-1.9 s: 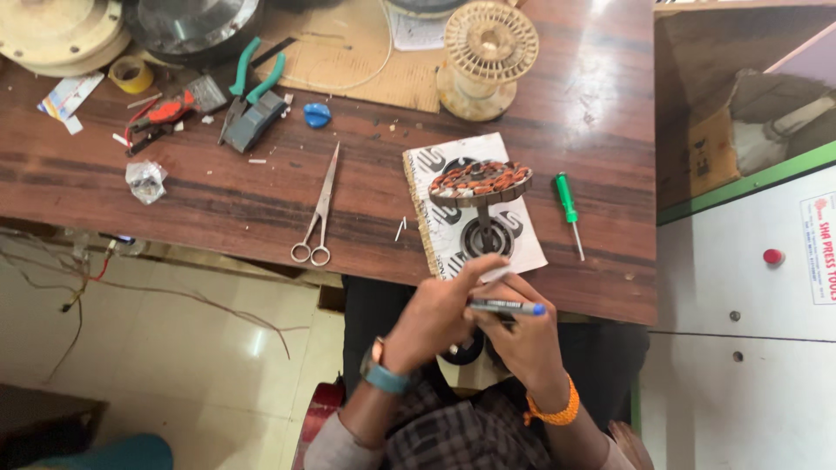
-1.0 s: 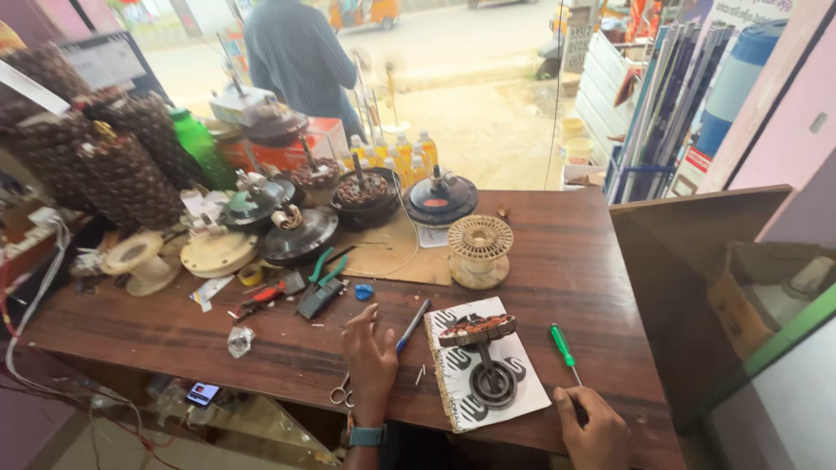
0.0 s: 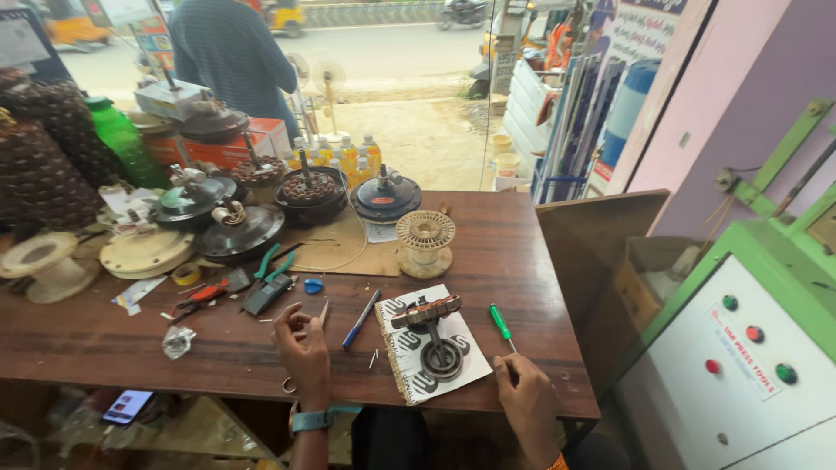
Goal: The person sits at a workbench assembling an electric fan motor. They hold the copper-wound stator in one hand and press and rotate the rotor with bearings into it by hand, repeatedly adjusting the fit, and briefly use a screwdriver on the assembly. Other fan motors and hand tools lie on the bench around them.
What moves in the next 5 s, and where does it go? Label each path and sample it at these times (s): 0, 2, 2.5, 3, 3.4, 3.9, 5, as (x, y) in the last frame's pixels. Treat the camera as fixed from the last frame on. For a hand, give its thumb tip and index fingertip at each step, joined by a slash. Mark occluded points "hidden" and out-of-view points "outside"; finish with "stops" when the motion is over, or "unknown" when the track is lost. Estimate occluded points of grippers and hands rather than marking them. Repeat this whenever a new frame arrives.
right hand: (499, 357)/(506, 364) (557, 436)/(539, 426) (579, 446)/(552, 412) (511, 332)/(506, 312) (460, 335)/(452, 335) (454, 334)/(447, 339) (423, 349)/(426, 354)

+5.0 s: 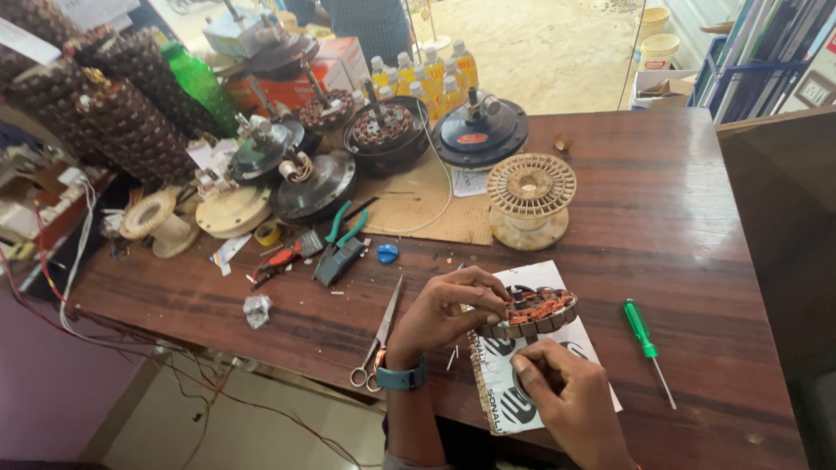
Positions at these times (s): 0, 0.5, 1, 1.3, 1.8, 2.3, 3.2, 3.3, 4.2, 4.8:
copper-wound fan stator with shaft: (529, 315) (545, 313) (547, 315) (535, 311) (542, 307) (546, 307) (553, 300) stops
left hand: (500, 323)/(507, 310) (536, 342)/(515, 308) (547, 337)/(523, 308) (534, 300)/(509, 267) (504, 309)/(488, 252) (536, 342)/(523, 294) (515, 306)/(498, 275) (516, 309)/(503, 277) (531, 323)/(510, 273) (523, 325)/(514, 291)
right hand: (517, 362)/(521, 365) (582, 358)/(585, 353) (555, 303)/(559, 294) (531, 292)/(547, 286) (528, 345)/(532, 341) (578, 353)/(582, 350) (527, 325)/(537, 318) (530, 345)/(539, 340) (530, 277)/(541, 274) (539, 360)/(549, 356)

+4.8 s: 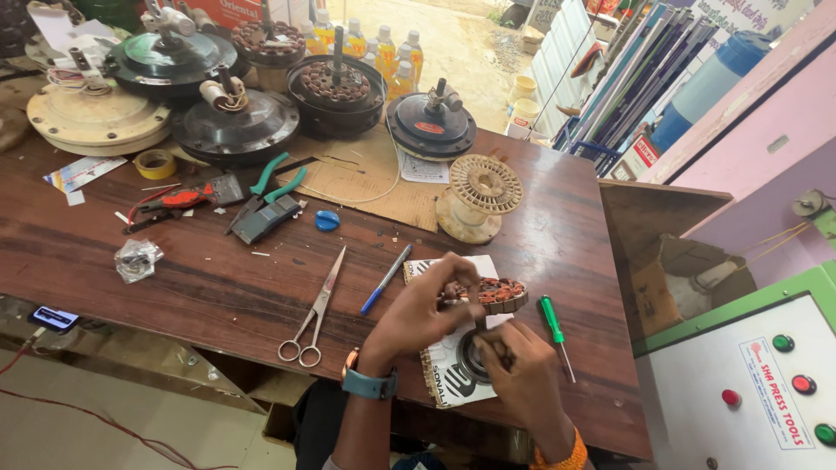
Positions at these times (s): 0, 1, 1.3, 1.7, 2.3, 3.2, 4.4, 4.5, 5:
left hand: (483, 307)/(477, 277) (476, 286)/(448, 227) (475, 298)/(458, 236) (499, 321)/(493, 252) (479, 292)/(452, 222) (498, 320)/(500, 267) (478, 298)/(474, 267) (480, 304)/(478, 278) (498, 321)/(496, 292)
right hand: (479, 342)/(488, 339) (489, 278)/(499, 273) (478, 331)/(485, 330) (532, 336)/(538, 333) (490, 266)/(502, 261) (530, 339)/(533, 338) (479, 325)/(488, 322) (482, 338)/(489, 335) (541, 325)/(545, 326)

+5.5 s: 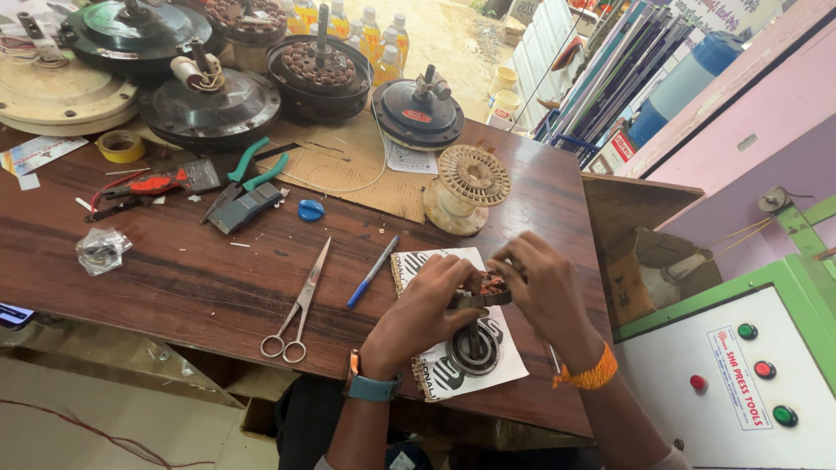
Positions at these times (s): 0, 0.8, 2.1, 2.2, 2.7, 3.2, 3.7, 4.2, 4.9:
copper-wound fan stator with shaft: (475, 291) (479, 289) (459, 288) (464, 289) (477, 292) (484, 315) (486, 317) (479, 320) (479, 319)
left hand: (484, 317)/(474, 283) (475, 310)/(470, 281) (446, 287)/(425, 247) (442, 290)/(424, 250) (475, 317)/(463, 255) (471, 341)/(489, 299) (481, 334)/(484, 302) (486, 331)/(481, 308) (485, 332)/(500, 291)
right hand: (490, 262)/(498, 261) (477, 340)/(482, 335) (462, 307)/(473, 304) (454, 318)/(468, 319) (477, 343)/(483, 338) (502, 349)/(506, 347) (523, 349)/(529, 344) (505, 305)/(512, 304) (506, 321)/(515, 317)

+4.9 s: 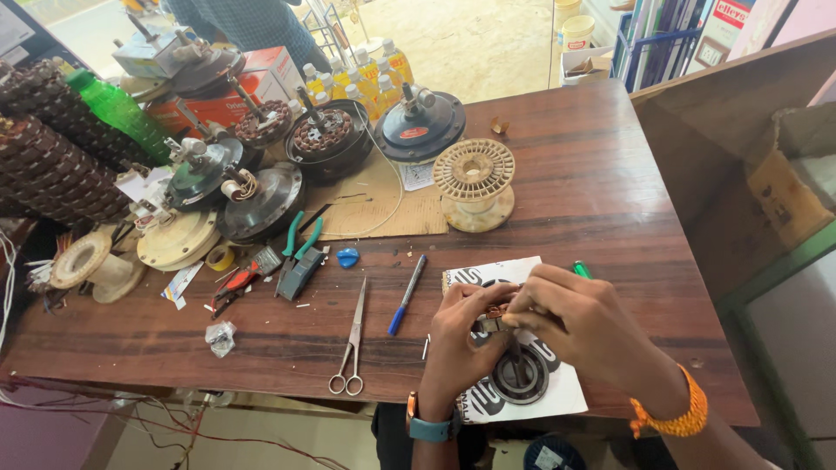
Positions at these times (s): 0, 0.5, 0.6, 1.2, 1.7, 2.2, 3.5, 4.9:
copper-wound fan stator with shaft: (499, 317) (507, 312) (505, 312) (513, 307) (513, 311) (502, 312) stops
left hand: (512, 328)/(512, 283) (507, 335)/(505, 277) (499, 334)/(478, 256) (480, 311)/(458, 261) (514, 336)/(505, 288) (506, 335)/(492, 293) (516, 329)/(486, 283) (513, 344)/(501, 293)
right hand: (512, 317)/(521, 311) (495, 269)/(507, 265) (489, 258)/(505, 254) (495, 352)/(504, 344) (570, 352)/(579, 348) (500, 281)/(513, 279) (550, 298)/(550, 295) (542, 371)/(546, 364)

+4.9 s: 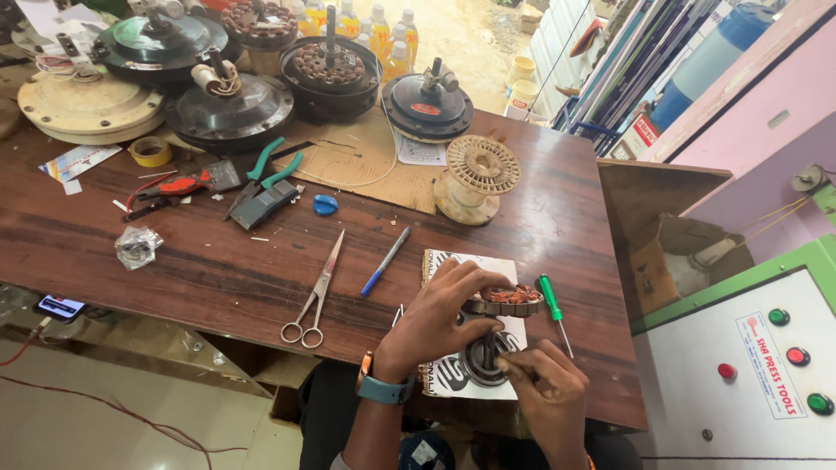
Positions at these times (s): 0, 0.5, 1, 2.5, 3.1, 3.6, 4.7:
left hand: (502, 331)/(509, 282) (498, 325)/(508, 290) (501, 315)/(487, 254) (500, 320)/(498, 278) (490, 294)/(470, 226) (488, 299)/(478, 244) (501, 320)/(507, 291)
right hand: (502, 364)/(508, 358) (537, 358)/(536, 352) (516, 270)/(520, 265) (545, 336)/(546, 328) (508, 268)/(514, 262) (491, 316)/(498, 309) (539, 287)/(544, 281)

